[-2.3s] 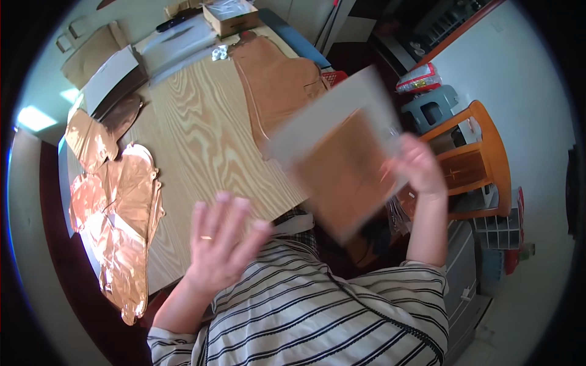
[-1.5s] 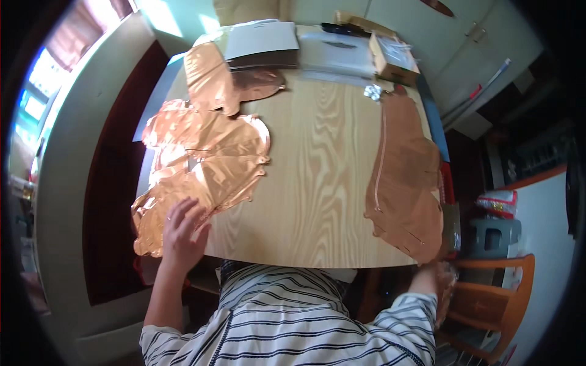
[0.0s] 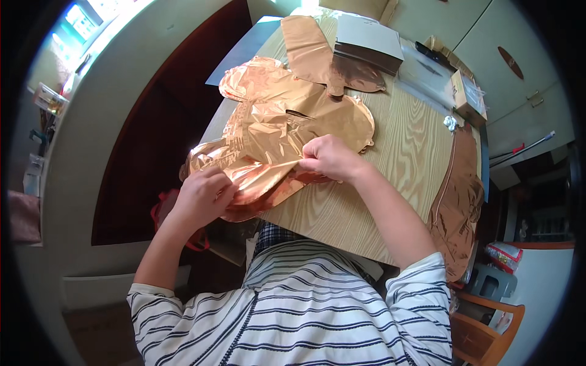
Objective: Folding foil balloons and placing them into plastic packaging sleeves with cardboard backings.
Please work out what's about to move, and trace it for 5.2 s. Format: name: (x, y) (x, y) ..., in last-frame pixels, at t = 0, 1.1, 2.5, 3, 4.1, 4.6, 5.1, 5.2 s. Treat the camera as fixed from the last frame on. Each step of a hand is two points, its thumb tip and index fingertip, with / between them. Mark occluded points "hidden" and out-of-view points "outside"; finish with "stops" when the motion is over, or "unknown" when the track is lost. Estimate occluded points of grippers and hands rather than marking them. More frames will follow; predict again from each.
rose-gold letter A foil balloon: (279, 146) (288, 150) (385, 203) (402, 172) (392, 166) (411, 171) stops
left hand: (238, 194)/(232, 186) (257, 190)/(258, 156) (369, 217)/(380, 158) (333, 125)/(333, 95) (327, 132)/(343, 110) (339, 119)/(347, 111) (347, 149)/(360, 128) (348, 148)/(361, 127)
right hand: (302, 163)/(312, 165) (340, 223)/(333, 214) (400, 239)/(406, 225) (412, 207)/(436, 180) (393, 209)/(406, 181) (391, 197)/(404, 170) (457, 164)/(463, 168) (454, 164)/(462, 169)

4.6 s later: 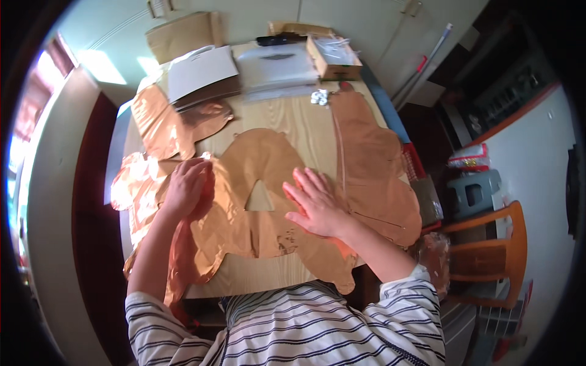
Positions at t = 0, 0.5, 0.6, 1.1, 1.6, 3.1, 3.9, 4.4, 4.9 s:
rose-gold letter A foil balloon: (261, 197) (261, 197) (261, 197) (261, 197) (261, 197) (188, 209) (195, 212) stops
rose-gold bottle-shaped foil balloon: (374, 169) (374, 169) (365, 175) (367, 169) (377, 154) (270, 205) (261, 202) stops
left hand: (203, 178)/(207, 164) (224, 199)/(224, 172) (225, 198)/(225, 172) (299, 158)/(306, 142) (344, 153)/(342, 129) (229, 226)/(230, 204) (192, 157)/(193, 154) (186, 144)/(186, 145) (184, 153)/(188, 144)
right hand: (290, 215)/(288, 183) (352, 131)/(362, 130) (350, 132)/(362, 131) (353, 129)/(359, 133) (406, 129)/(401, 130) (254, 150)/(261, 153) (276, 165)/(278, 148) (207, 144)/(204, 143) (200, 139)/(199, 135)

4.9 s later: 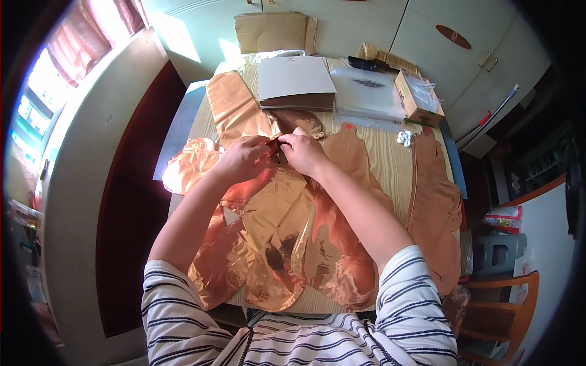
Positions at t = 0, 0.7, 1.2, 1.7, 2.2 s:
rose-gold L-shaped foil balloon: (249, 117) (248, 112) (247, 111) (246, 109) (250, 94)
left hand: (263, 156)/(271, 149) (265, 135)/(260, 135) (262, 130)/(259, 125) (266, 135)/(263, 132) (235, 83)/(232, 79)
right hand: (282, 145)/(280, 141) (283, 158)/(283, 158) (277, 161)/(280, 158) (270, 156)/(274, 148) (265, 146)/(268, 131)

